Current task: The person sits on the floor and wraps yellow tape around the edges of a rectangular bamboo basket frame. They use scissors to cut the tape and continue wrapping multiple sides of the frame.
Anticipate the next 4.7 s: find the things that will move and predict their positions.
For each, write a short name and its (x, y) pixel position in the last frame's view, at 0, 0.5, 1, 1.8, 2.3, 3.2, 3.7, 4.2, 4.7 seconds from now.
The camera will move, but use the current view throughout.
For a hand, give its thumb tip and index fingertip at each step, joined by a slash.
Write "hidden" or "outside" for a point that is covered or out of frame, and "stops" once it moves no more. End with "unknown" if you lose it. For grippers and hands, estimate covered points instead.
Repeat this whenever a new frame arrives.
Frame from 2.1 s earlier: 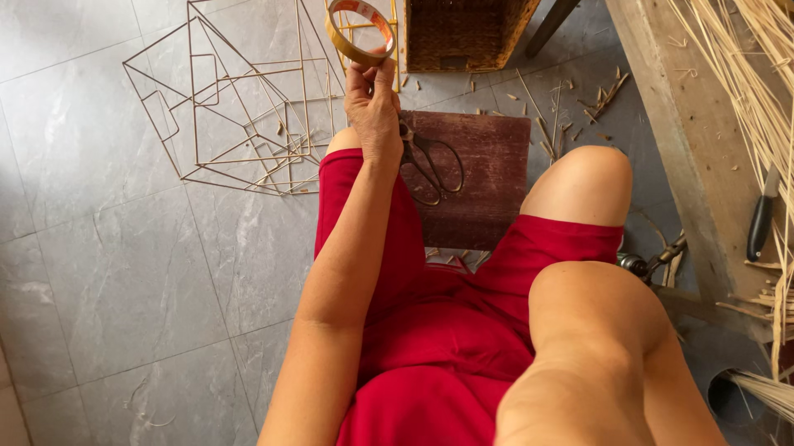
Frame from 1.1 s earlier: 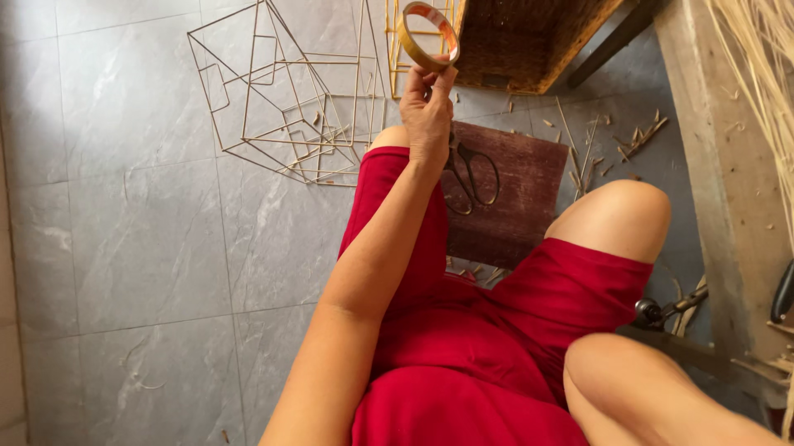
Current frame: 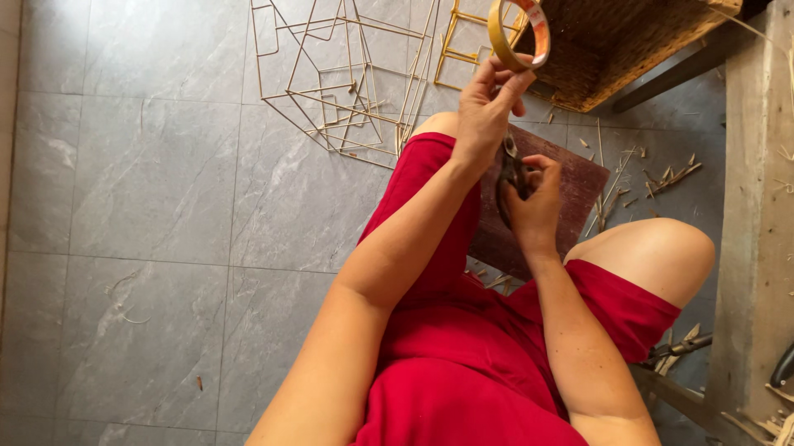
yellow tape roll: (519, 32) (203, 75) (234, 83) (77, 88) (186, 90) outside outside outside (359, 7)
black-handled scissors: (511, 167) (515, 182) (529, 187) (552, 182) (619, 191) (592, 279) (723, 328) (738, 331) (753, 344)
rectangular basket frame: (325, 72) (325, 72) (325, 72) (192, 109) hidden (435, 113) (546, 161) (603, 181) (634, 181)
left hand: (520, 74)/(522, 58) (232, 72)/(219, 69) (246, 69)/(238, 68) (108, 84)/(84, 75) (82, 87)/(12, 37) (757, 104)/outside (740, 104)/(777, 88) outside outside/(444, 19)
right hand: (503, 181)/(526, 162) (502, 199)/(515, 175) (516, 200)/(526, 181) (533, 190)/(546, 171) (586, 203)/(607, 186) (530, 302)/(561, 259) (651, 305)/(673, 290) (679, 306)/(701, 301) (726, 310)/(739, 313)

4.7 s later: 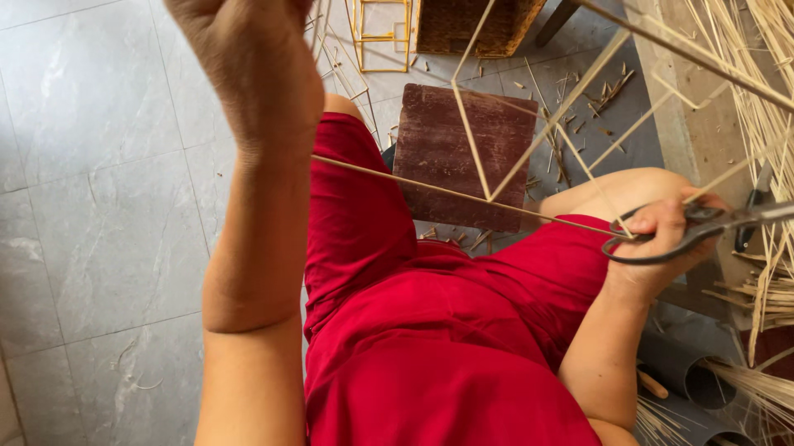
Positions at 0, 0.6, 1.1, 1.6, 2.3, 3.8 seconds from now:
yellow tape roll: (215, 20) (295, 51) (287, 66) (271, 83) (434, 198) (412, 106)
black-handled scissors: (707, 225) (698, 207) (628, 237) (704, 207) (726, 181) (726, 181)
rectangular basket frame: (521, 105) (517, 132) (497, 138) (501, 138) (501, 138) (513, 142)
left hand: outside/(280, 7) (327, 86)/(314, 71) (313, 108)/(302, 97) (290, 122)/(277, 110) (393, 255)/(400, 243) (373, 113)/(387, 104)
right hand: (673, 202)/(686, 201) (651, 203)/(668, 199) (611, 239)/(642, 211) (697, 195)/(736, 184) (618, 215)/(613, 173) (480, 125)/(465, 141)

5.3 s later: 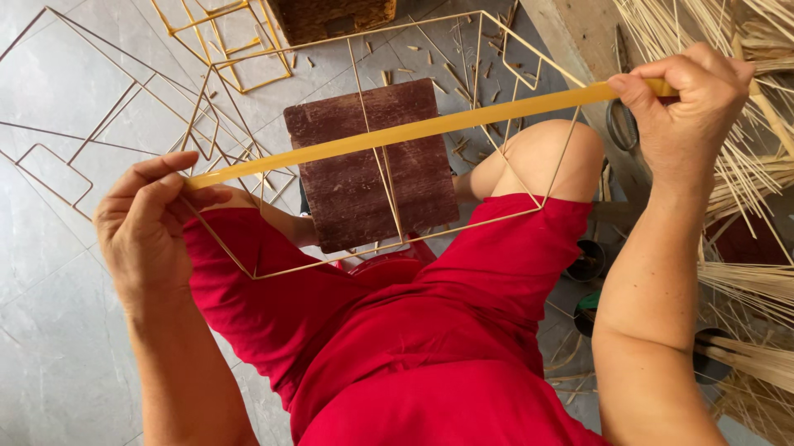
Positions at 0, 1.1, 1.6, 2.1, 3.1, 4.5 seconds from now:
yellow tape roll: (658, 89) (554, 108) (554, 108) (554, 108) hidden (309, 376)
rectangular basket frame: (385, 146) (384, 140) (375, 140) (376, 142) (373, 131) (370, 188)
left hand: (168, 178)/(190, 164) (350, 138)/(344, 131) (285, 162)/(268, 162) (278, 159)/(262, 166) (546, 93)/(540, 91) (297, 299)/(293, 267)
right hand: (618, 94)/(634, 85) (370, 139)/(377, 127) (473, 112)/(475, 99) (425, 109)/(408, 102) (547, 92)/(540, 88) (381, 311)/(394, 277)

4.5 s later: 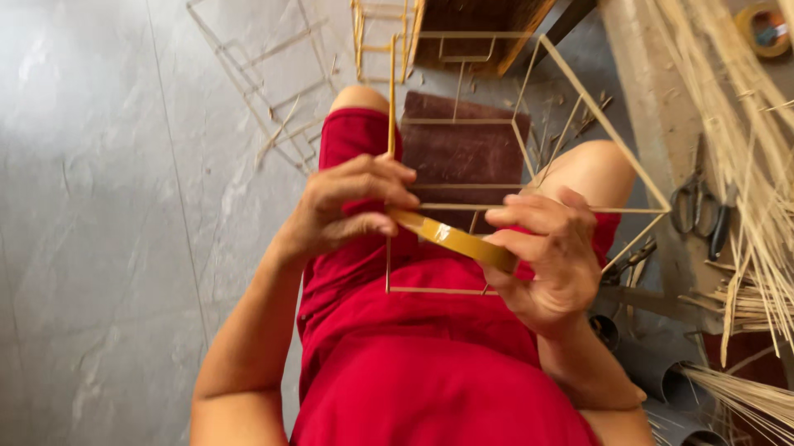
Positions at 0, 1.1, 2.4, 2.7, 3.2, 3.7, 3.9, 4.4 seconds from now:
yellow tape roll: (459, 242) (713, 237) (687, 217) (687, 217) (687, 217) (687, 217) (687, 217) (635, 207)
left hand: (396, 230)/(406, 203) (383, 224)/(380, 222) (468, 220)/(466, 204) (470, 214)/(449, 214) (440, 223)/(464, 204) (454, 224)/(449, 215) (469, 225)/(445, 222) (565, 226)/(599, 187)
right hand: (473, 260)/(493, 238) (671, 272)/(707, 263) (532, 221)/(513, 195) (498, 214)/(485, 190) (552, 227)/(538, 195) (485, 220)/(467, 185) (521, 224)/(511, 186) (614, 224)/(637, 184)

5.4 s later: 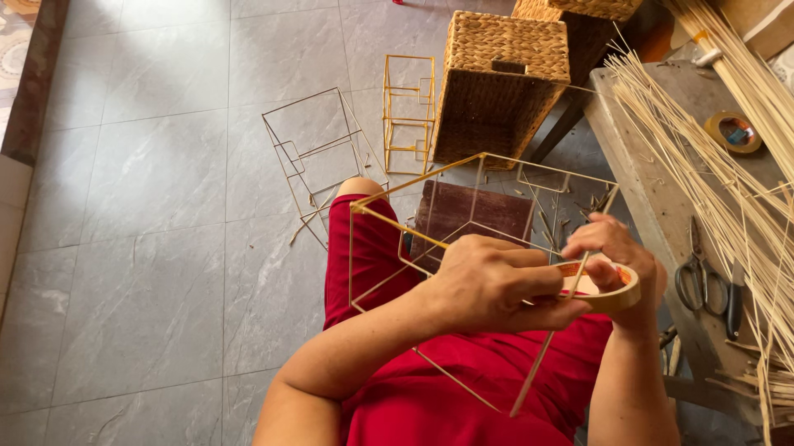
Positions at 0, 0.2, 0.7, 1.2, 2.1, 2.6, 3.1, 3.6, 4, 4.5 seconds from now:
yellow tape roll: (595, 285) (562, 269) (525, 206) (425, 214) (730, 286) (706, 272) (675, 265) (671, 243) stops
rectangular basket frame: (478, 266) (498, 241) (528, 249) (513, 239) (500, 241) (501, 249) (502, 243) stops
left hand: (581, 313)/(539, 297) (534, 290)/(496, 274) (475, 200)/(476, 194) (384, 209)/(393, 212) (375, 229)/(373, 229) (362, 224)/(360, 229) (360, 222)/(365, 216) (404, 220)/(402, 221) (454, 232)/(441, 230) (454, 239)/(450, 233)
right hand: (590, 258)/(574, 248) (573, 244)/(572, 256) (534, 219)/(545, 218) (432, 235)/(446, 220) (734, 310)/(744, 309) (685, 285)/(703, 289) (684, 278)/(680, 276) (525, 248)/(529, 243) (473, 239)/(477, 233) (578, 263)/(577, 250)

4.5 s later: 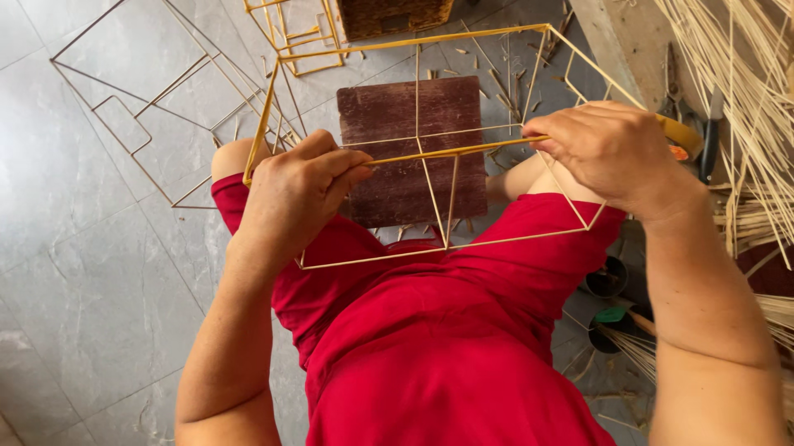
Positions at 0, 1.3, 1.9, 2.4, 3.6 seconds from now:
yellow tape roll: (676, 138) (659, 117) (791, 192) (755, 334) outside
rectangular basket frame: (434, 146) (435, 134) (468, 162) (516, 217) (404, 191)
left hand: (371, 168)/(364, 160) (627, 114)/(624, 87) (719, 218)/(703, 173) (681, 356)/(674, 332) (332, 266)/(327, 249)
right hand: (532, 143)/(528, 127) (630, 133)/(637, 115) (722, 114)/(685, 96) (739, 228)/(725, 216) (465, 347)/(455, 278)

